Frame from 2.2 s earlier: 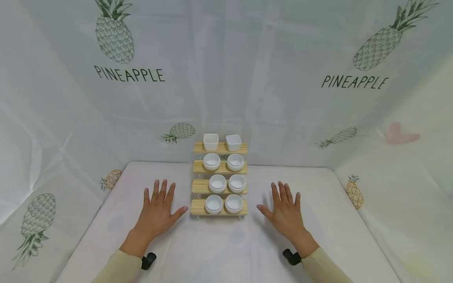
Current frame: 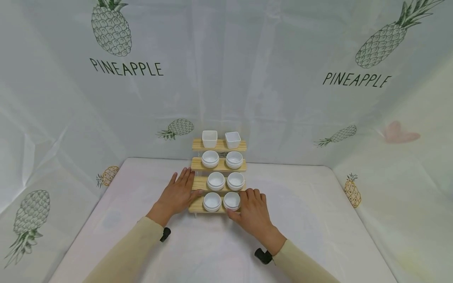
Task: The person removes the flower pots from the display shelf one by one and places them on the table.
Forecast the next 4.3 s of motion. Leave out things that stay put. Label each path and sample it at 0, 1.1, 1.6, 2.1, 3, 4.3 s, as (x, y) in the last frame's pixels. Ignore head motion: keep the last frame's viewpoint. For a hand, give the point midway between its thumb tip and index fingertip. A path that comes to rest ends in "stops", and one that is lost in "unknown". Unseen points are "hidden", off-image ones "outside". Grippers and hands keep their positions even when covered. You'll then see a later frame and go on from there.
round white flower pot: (231, 201) (255, 199) (260, 192) stops
right hand: (235, 207) (259, 204) (264, 197) (264, 195) stops

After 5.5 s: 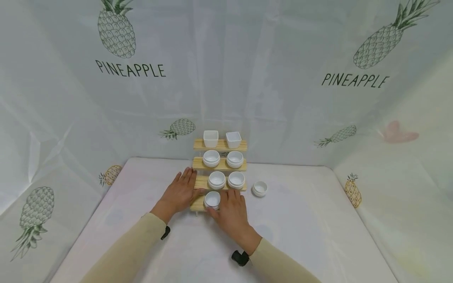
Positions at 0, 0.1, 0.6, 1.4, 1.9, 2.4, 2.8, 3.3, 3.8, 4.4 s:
round white flower pot: (212, 200) (214, 201) (219, 204) (253, 200) (274, 193) (276, 192) stops
right hand: (213, 204) (215, 204) (222, 207) (259, 204) (281, 198) (283, 197) (283, 195) (282, 194) (282, 195) (273, 181)

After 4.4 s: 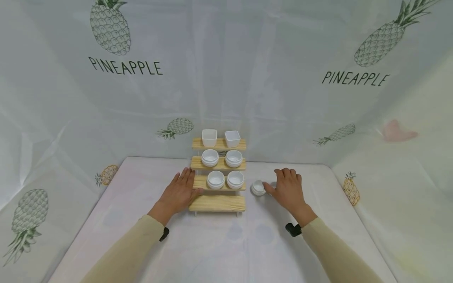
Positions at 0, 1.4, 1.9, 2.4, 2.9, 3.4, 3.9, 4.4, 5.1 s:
round white flower pot: (235, 180) (234, 180) (237, 183) (243, 184) (259, 190) (266, 197) (264, 203) (261, 205) (261, 205)
right hand: (272, 180) (238, 182) (241, 188) (248, 189) (264, 194) (270, 202) (269, 208) stops

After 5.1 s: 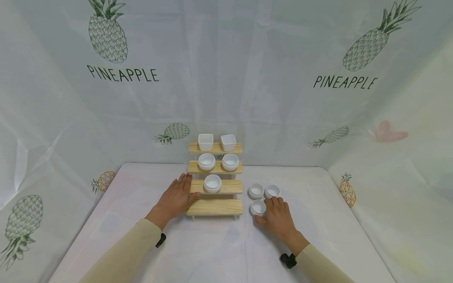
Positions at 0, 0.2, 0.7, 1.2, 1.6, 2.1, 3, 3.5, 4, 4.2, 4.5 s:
right hand: (263, 213) (263, 213) (262, 213) (261, 212) (261, 211) (261, 209) (232, 188) (213, 187) (214, 187) (214, 188) (219, 190)

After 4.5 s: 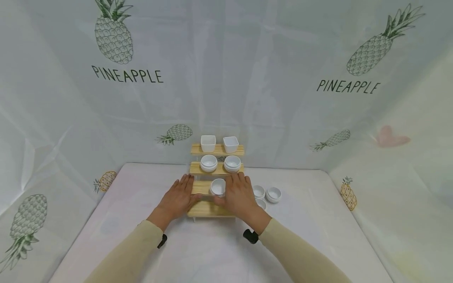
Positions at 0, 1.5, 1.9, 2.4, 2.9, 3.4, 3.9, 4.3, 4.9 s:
round white flower pot: (218, 188) (279, 205) (277, 208) stops
right hand: (221, 191) (284, 209) (282, 212) (282, 213) (281, 212) (275, 193) (246, 167) (238, 168) (236, 168)

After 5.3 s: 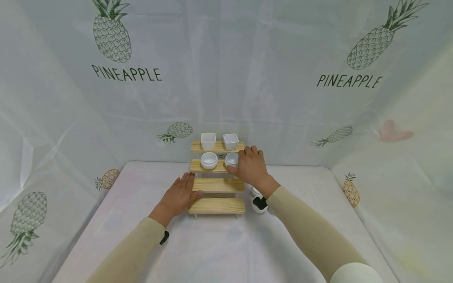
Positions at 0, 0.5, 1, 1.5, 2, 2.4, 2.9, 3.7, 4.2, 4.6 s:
round white flower pot: (232, 160) (235, 164) (242, 172) (251, 191) (254, 210) (256, 221) (260, 221) stops
right hand: (236, 166) (239, 169) (248, 178) (255, 195) (258, 216) (261, 228) (266, 227) stops

